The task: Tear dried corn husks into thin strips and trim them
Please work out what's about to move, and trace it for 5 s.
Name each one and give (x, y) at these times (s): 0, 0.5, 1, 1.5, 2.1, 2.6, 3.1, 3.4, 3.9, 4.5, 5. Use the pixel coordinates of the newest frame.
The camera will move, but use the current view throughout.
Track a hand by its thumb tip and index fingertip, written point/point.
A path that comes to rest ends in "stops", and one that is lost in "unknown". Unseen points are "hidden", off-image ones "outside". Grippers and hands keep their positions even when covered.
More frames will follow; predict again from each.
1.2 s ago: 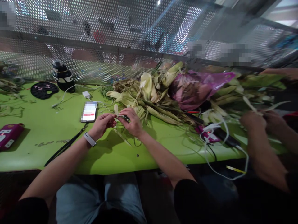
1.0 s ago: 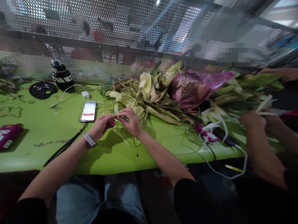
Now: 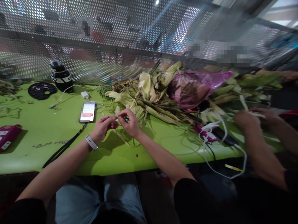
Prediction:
right hand: (119, 117)/(120, 116) (118, 119)/(116, 116) (118, 119)/(115, 116) (119, 119)/(115, 117) (119, 118)/(117, 117) (119, 117)/(118, 117) (119, 116)/(121, 113) (118, 117)/(118, 116) (122, 111)/(123, 112) (119, 114)/(120, 115) (119, 115)/(120, 115)

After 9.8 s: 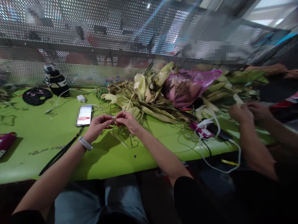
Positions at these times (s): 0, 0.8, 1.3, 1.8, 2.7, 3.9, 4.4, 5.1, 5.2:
small folded corn husk piece: (115, 119) (114, 119) (114, 119) (113, 121) (115, 118) (123, 111) (121, 111) (114, 118) (113, 119)
thin corn husk strip: hidden hidden hidden hidden hidden hidden (106, 124) (110, 119) (110, 119)
left hand: (112, 121)/(113, 120) (112, 121)/(112, 119) (113, 119)/(112, 119) (113, 119)/(111, 120) (112, 121)/(112, 121) (106, 114)/(105, 114) (109, 127)/(107, 124) (110, 120)/(110, 119) (111, 121)/(110, 119)
right hand: (116, 120)/(117, 118) (116, 122)/(117, 118) (115, 120)/(116, 118) (113, 121)/(115, 122) (115, 118)/(115, 120) (122, 110)/(122, 112) (121, 112)/(122, 113) (115, 120)/(115, 121) (115, 119)/(115, 120)

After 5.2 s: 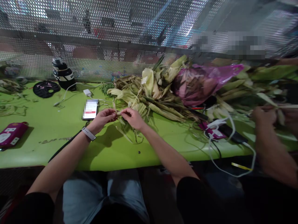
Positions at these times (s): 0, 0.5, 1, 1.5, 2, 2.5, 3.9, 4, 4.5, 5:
left hand: (116, 116)/(116, 113) (118, 114)/(116, 116) (117, 114)/(118, 113) (116, 115)/(119, 114) (119, 117)/(120, 116) (118, 116)/(119, 115) (119, 117)/(118, 117) stops

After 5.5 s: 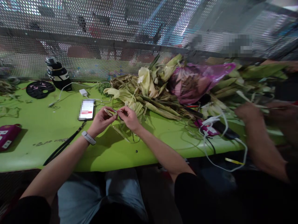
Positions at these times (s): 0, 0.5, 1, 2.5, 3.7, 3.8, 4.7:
small folded corn husk piece: (116, 114) (116, 114) (116, 114) (115, 117) (115, 120) (115, 121) (117, 110)
left hand: (117, 117)/(114, 113) (117, 118)/(115, 116) (118, 119)/(114, 116) (117, 121)/(113, 114) (116, 125)/(115, 118) (116, 125)/(115, 118) (118, 115)/(120, 110)
right hand: (117, 112)/(118, 113) (117, 112)/(118, 113) (118, 111)/(119, 113) (119, 120)/(116, 121) (118, 123)/(117, 124) (118, 123)/(117, 125) (118, 110)/(119, 111)

